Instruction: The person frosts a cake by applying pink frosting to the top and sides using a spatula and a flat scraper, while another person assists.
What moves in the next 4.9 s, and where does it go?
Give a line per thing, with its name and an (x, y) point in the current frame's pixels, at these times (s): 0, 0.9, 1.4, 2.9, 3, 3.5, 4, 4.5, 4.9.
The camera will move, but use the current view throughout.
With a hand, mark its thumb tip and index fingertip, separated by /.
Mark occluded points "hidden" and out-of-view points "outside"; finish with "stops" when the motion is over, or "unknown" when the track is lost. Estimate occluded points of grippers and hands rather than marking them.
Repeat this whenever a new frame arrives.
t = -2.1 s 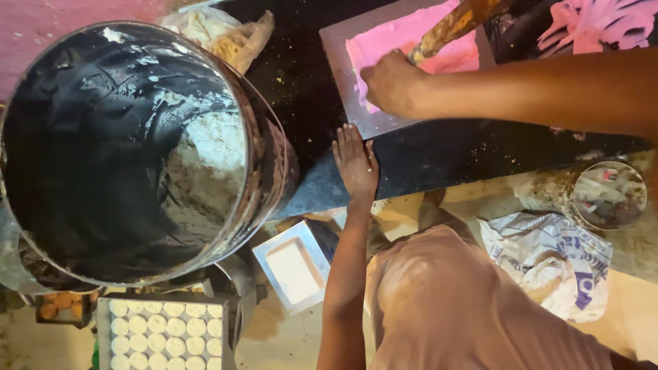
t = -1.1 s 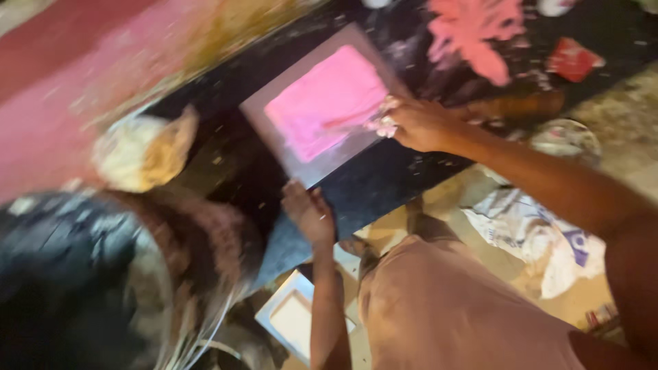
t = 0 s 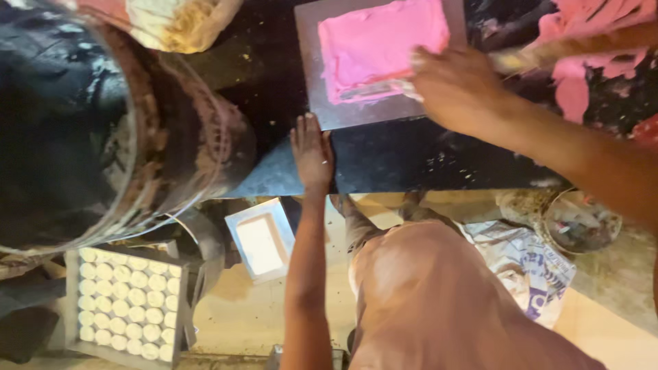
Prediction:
pink frosted cake on silver board: (382, 49) (382, 49) (382, 49) (401, 57) (401, 62) (418, 81) (441, 67) stops
long metal spatula with wooden handle: (468, 68) (368, 34) hidden (491, 139) (494, 149) (518, 60) (536, 191) (557, 197) (587, 169)
left hand: (327, 134)/(311, 117) (326, 135)/(311, 117) (325, 138)/(312, 121) (312, 103)/(303, 90) (306, 100)/(294, 89) (345, 136)/(320, 131) (306, 100)/(299, 88) (340, 125)/(327, 106) (341, 127)/(323, 108)
right hand: (435, 95)/(428, 90) (348, 76)/(349, 71) (341, 23)/(344, 23) (487, 104)/(480, 106) (489, 121)/(482, 120) (504, 45)/(501, 39) (535, 173)/(529, 160) (546, 194)/(551, 187) (583, 165)/(586, 161)

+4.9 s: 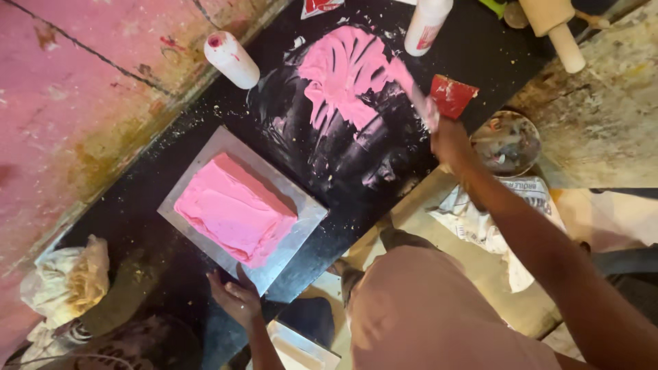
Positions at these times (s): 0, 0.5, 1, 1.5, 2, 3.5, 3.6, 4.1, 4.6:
long metal spatula with wooden handle: (442, 134) (395, 161) (426, 98) (398, 164) (409, 116) (411, 120) (402, 106) (415, 100) (406, 141)
left hand: (235, 269)/(208, 273) (239, 269)/(211, 272) (239, 268)/(214, 273) (245, 269)/(222, 270) (247, 265)/(222, 270) (241, 267)/(219, 268) stops
right hand: (436, 133)/(436, 128) (392, 168)/(386, 137) (414, 94)/(415, 96) (389, 162)/(383, 157) (414, 116)/(400, 97) (400, 116)/(403, 114) (411, 119)/(409, 109) (416, 97)/(416, 94) (402, 152)/(397, 150)

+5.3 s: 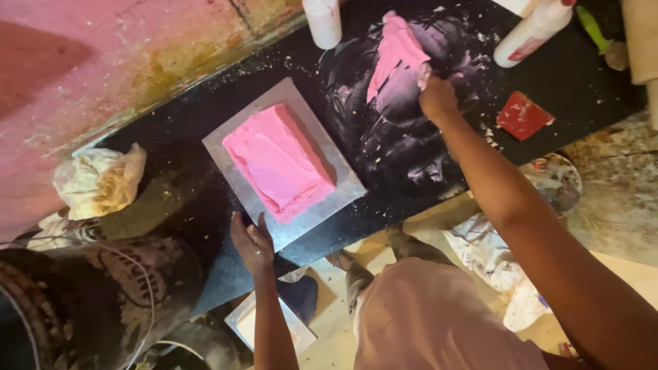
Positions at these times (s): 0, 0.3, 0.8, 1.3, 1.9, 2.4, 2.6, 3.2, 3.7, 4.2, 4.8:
long metal spatula with wooden handle: (430, 87) (425, 168) (455, 116) (420, 121) (367, 168) (394, 141) (450, 136) (455, 134) (350, 149) (218, 123) (213, 128)
left hand: (256, 221)/(238, 215) (260, 221)/(240, 217) (310, 216)/(298, 202) (416, 177)/(421, 179) (357, 221)/(359, 224) (393, 196)/(400, 201) (404, 213)/(405, 205) (280, 250)/(248, 238) (278, 234)/(252, 217) (271, 235)/(242, 221) (267, 234)/(245, 219)
right hand: (429, 90)/(426, 85) (421, 169)/(414, 160) (456, 128)/(451, 115) (421, 131)/(417, 122) (511, 40)/(528, 10) (394, 140)/(396, 107) (442, 139)/(444, 116) (456, 140)/(451, 126) (325, 156)/(301, 149) (238, 152)/(233, 146) (234, 131)/(235, 127)

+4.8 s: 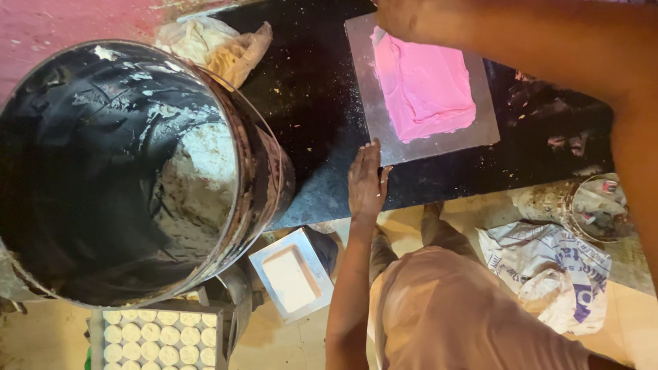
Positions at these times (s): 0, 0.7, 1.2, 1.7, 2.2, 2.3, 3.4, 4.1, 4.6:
long metal spatula with wooden handle: (380, 31) (472, 72) (604, 102) (570, 141) (466, 76) (476, 94) (497, 83) (595, 122) (480, 78)
right hand: (405, 41)/(404, 39) (438, 113)/(434, 106) (587, 105)/(584, 98) (548, 151)/(541, 138) (444, 111)/(439, 101) (452, 136)/(447, 126) (450, 120)/(450, 113) (578, 124)/(572, 118) (445, 119)/(444, 114)

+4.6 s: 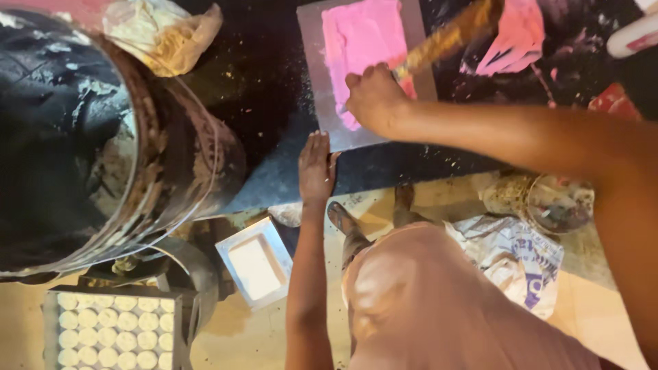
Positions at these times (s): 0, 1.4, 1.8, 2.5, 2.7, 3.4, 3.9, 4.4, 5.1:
pink frosted cake on silver board: (367, 62) (367, 62) (367, 62) (367, 62) (367, 62) (348, 73) (354, 64) (368, 62) (368, 62)
long metal spatula with wooden handle: (399, 72) (328, 8) (384, 55) (500, 46) (546, 66) (449, 68) (468, 89) (554, 97) (404, 40)
left hand: (337, 151)/(323, 133) (336, 152)/(324, 132) (333, 153)/(320, 134) (342, 158)/(329, 140) (335, 149)/(323, 138) (266, 133)/(245, 124) (255, 88)/(269, 86) (320, 133)/(313, 117) (340, 144)/(319, 121)
right hand: (371, 111)/(371, 107) (350, 30)/(349, 25) (375, 104)/(380, 98) (498, 84)/(501, 79) (532, 75)/(504, 76) (441, 48)/(433, 39) (460, 84)/(453, 76) (546, 102)/(550, 80) (373, 84)/(368, 80)

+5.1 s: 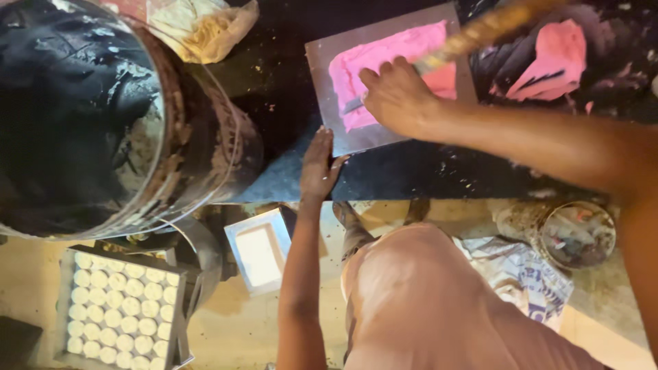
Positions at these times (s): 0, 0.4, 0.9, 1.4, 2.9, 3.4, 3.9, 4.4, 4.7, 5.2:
pink frosted cake on silver board: (392, 76) (392, 76) (392, 76) (392, 76) (393, 82) (378, 93) (374, 85) (380, 62) (383, 57) (383, 57)
long metal spatula with wooden handle: (424, 66) (386, 83) (372, 40) (387, 60) (493, 154) (486, 72) (580, 129) (569, 107) (451, 8) (371, 0)
left hand: (348, 156)/(330, 130) (341, 153)/(323, 129) (340, 154)/(321, 130) (341, 157)/(323, 133) (300, 104)/(301, 105) (314, 141)/(304, 137) (313, 107)/(301, 95) (338, 120)/(313, 92) (358, 139)/(325, 104) (370, 162)/(341, 121)
right hand: (386, 105)/(382, 100) (369, 118)/(369, 107) (354, 81)/(358, 78) (363, 101)/(363, 95) (488, 133)/(481, 137) (475, 59)/(465, 54) (575, 127)/(584, 116) (546, 108)/(534, 113) (409, 41)/(399, 39) (367, 43)/(371, 37)

